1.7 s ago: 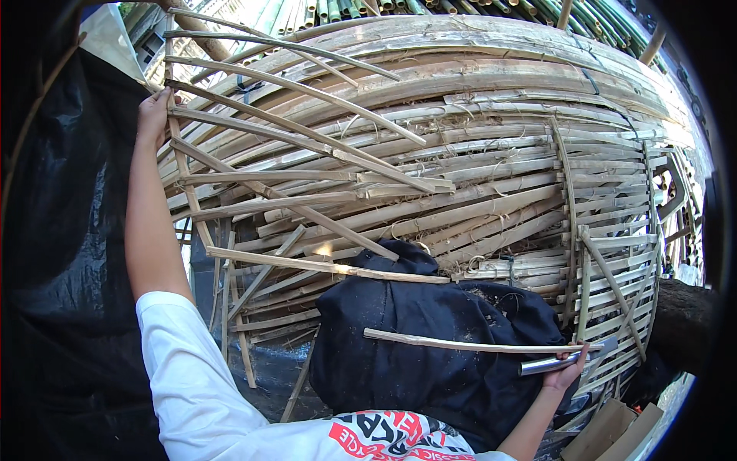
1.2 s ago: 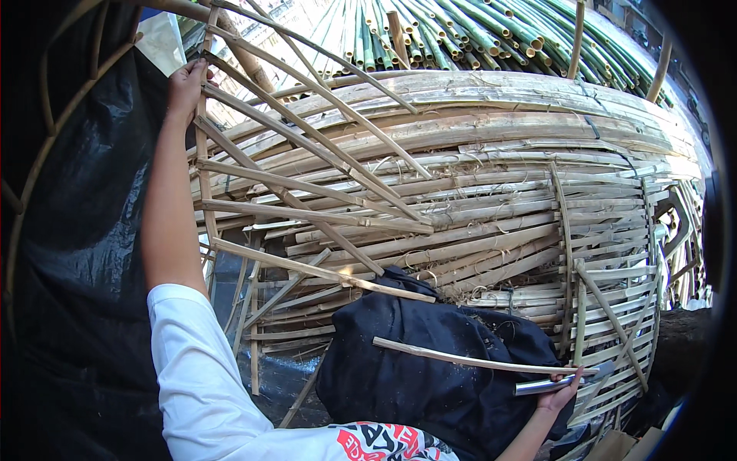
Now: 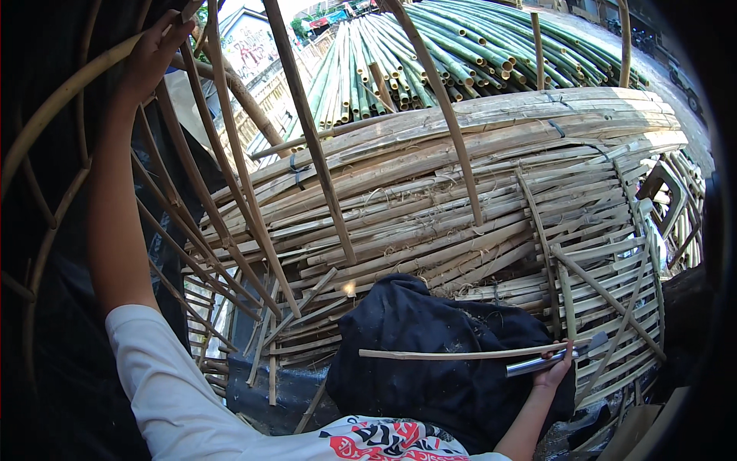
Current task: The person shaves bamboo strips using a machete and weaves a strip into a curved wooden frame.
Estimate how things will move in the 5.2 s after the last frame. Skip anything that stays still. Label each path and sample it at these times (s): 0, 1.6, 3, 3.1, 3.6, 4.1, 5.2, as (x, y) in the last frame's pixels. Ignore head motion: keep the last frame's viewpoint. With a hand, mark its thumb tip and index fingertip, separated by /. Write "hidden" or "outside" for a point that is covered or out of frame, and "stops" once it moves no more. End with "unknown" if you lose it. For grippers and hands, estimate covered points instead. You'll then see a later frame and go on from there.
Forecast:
bamboo slat frame: (236, 161) (391, 180) (417, 207) (417, 208) (423, 203) (416, 202) (415, 198)
long thin bamboo strip: (466, 355) (487, 362) (506, 362) (508, 357) (499, 311) (493, 304) (492, 267)
machete with metal handle: (555, 358) (554, 358) (551, 355) (550, 354) (532, 303) (532, 290) (530, 284)
left hand: (180, 23)/(185, 19) (429, 84)/(421, 74) (512, 264)/(503, 272) (516, 260)/(516, 268) (550, 237)/(545, 250) (545, 245)/(539, 253) (540, 246)/(536, 251)
right hand: (574, 340)/(566, 340) (563, 348)/(556, 349) (559, 343)/(552, 344) (553, 338)/(548, 343) (530, 285)/(529, 292) (533, 270)/(531, 278) (529, 265)/(529, 269)

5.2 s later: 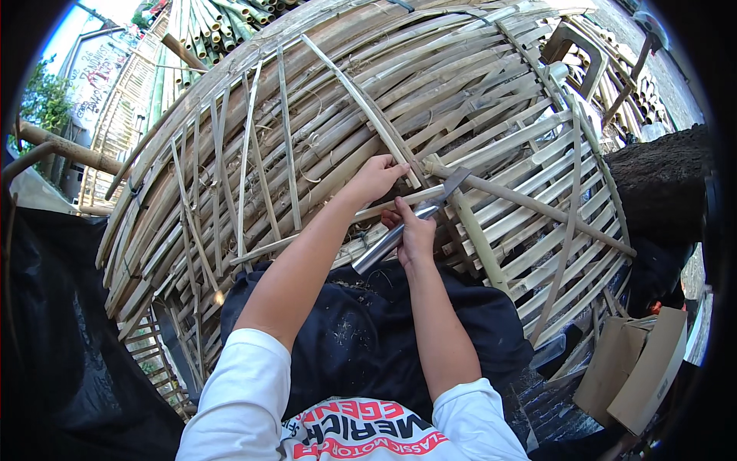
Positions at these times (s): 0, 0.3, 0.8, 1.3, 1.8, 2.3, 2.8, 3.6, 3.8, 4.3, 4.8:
long thin bamboo strip: (346, 220) (351, 223) (348, 226) (349, 224) (356, 222) (353, 223) (351, 224) (337, 236) stops
machete with metal handle: (412, 220) (425, 218) (429, 212) (430, 208) (428, 209) (437, 213) (448, 216) (380, 340) (380, 363) (307, 380) (293, 403)
left hand: (410, 165)/(409, 171) (423, 158)/(420, 166) (428, 166)/(416, 167) (418, 188)/(410, 191) (386, 212)/(368, 219) (387, 209)/(370, 219) (389, 210)/(372, 217) (389, 385)/(389, 348) (379, 394)/(375, 386) (333, 411)/(322, 405) (277, 415)/(267, 406)
right hand: (400, 197)/(404, 200) (415, 197)/(418, 200) (414, 194)/(414, 199) (415, 190)/(414, 196) (412, 190)/(415, 195) (425, 193)/(426, 198) (437, 194)/(438, 200) (358, 357)/(369, 344) (475, 368)/(493, 348) (546, 351)/(554, 346) (444, 430)/(441, 424)

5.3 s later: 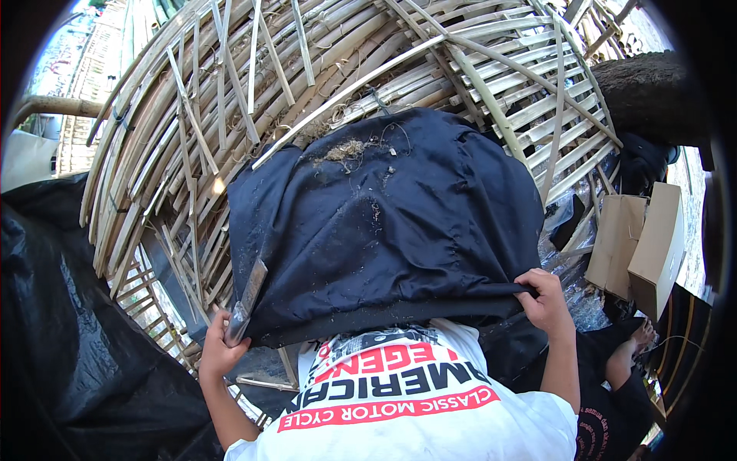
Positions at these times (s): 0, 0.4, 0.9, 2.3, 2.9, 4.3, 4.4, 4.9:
machete with metal handle: (244, 304) (255, 315) (173, 332) (261, 304) (266, 258) stops
dark navy cloth: (382, 225) (387, 230) (381, 262) (382, 218) stops
left hand: (248, 341)/(235, 323) (256, 359)/(253, 331) (191, 378)/(188, 340) (279, 336)/(270, 331) (282, 290)/(269, 281) (285, 278)/(284, 275) stops
right hand: (519, 290)/(519, 284) (510, 318)/(511, 311) (567, 338)/(569, 327) (457, 298)/(449, 285) (549, 215)/(554, 213) (548, 208)/(551, 208) (548, 206)/(552, 207) (551, 214)/(555, 215)

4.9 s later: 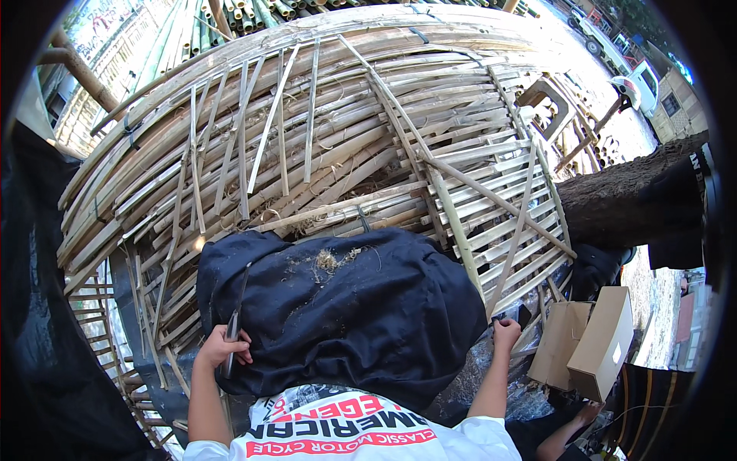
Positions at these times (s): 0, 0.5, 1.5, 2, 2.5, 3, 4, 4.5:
machete with metal handle: (235, 320) (231, 322) (312, 301) (369, 310) (382, 332) (381, 335) (374, 343) (398, 290)
left hand: (248, 346)/(247, 342) (245, 347)/(246, 342) (311, 336)/(314, 326) (375, 351)/(368, 332) (384, 381)/(375, 346) (383, 383)/(372, 350) (370, 419)/(378, 414) (355, 307)/(357, 286)
right hand: (498, 322)/(502, 322) (496, 320)/(500, 320) (344, 335)/(347, 329) (381, 334)/(395, 331) (368, 353)/(374, 340) (372, 365)/(373, 350) (374, 403)/(373, 394) (383, 331)/(390, 316)

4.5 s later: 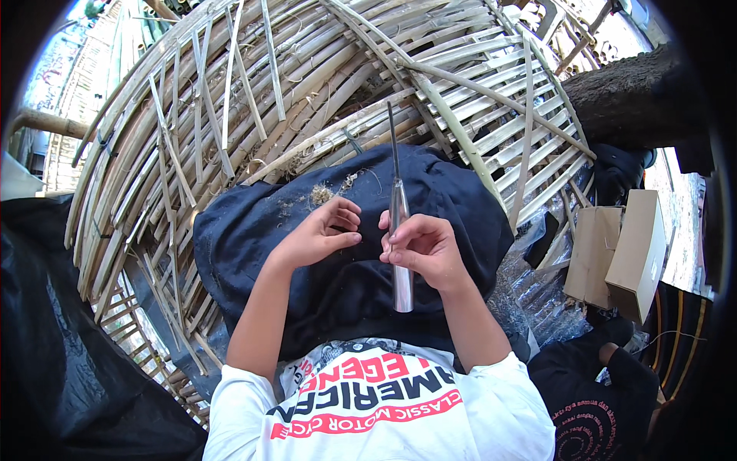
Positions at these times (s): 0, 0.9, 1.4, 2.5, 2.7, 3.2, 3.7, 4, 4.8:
long thin bamboo strip: (326, 130) (312, 136) (312, 140) (326, 124) (327, 125) (329, 125) (327, 118) (324, 118) (329, 113)
machete with metal handle: (398, 207) (390, 125) (393, 125) (386, 126) (383, 126) (384, 132) (381, 128) (374, 131) (379, 135)
left hand: (359, 239)/(358, 215) (298, 154)/(300, 144) (283, 161)/(287, 151) (301, 141)/(304, 143) (302, 141)/(305, 144) (304, 139)/(307, 142) (306, 130)/(305, 131) (302, 133)/(301, 134) (311, 129)/(301, 121)
right hand: (390, 260)/(395, 241) (370, 162)/(378, 156) (371, 168)/(378, 163) (368, 174)/(374, 167) (366, 173)/(374, 167) (368, 176)/(373, 170) (370, 176)/(376, 168) (361, 180)/(368, 172) (360, 184)/(366, 177)

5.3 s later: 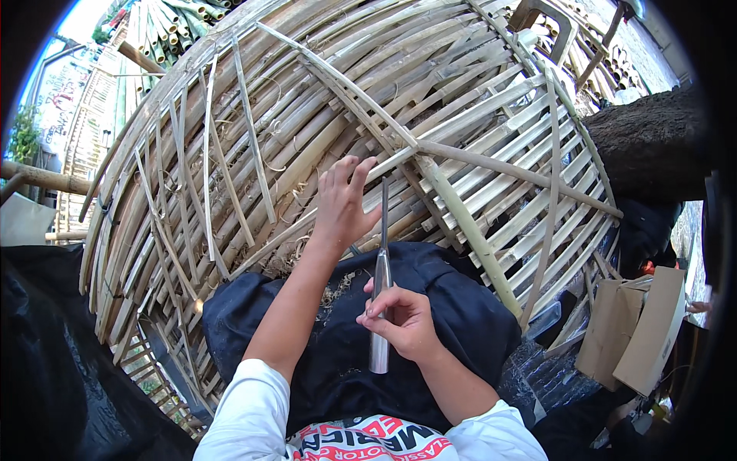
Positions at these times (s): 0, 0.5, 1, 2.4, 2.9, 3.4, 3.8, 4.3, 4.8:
long thin bamboo strip: (313, 214) (323, 205) stops
machete with metal handle: (382, 274) (438, 253) (479, 246) hidden (465, 184) stops
left hand: (378, 200)/(373, 157) (390, 166)/(407, 125) (392, 163)/(408, 124) (392, 169)/(408, 124) (396, 168)/(412, 126) (396, 174)/(411, 125) (415, 165)/(401, 121) (415, 149)/(407, 143) (414, 146)/(408, 144)
right hand: (364, 324)/(371, 316) (428, 315)/(442, 309) (466, 277)/(477, 270) (421, 146)/(420, 139) (421, 139)/(419, 133) (418, 140)/(418, 134) (418, 142)/(417, 134) (419, 144)/(416, 139) (417, 136)/(417, 135)

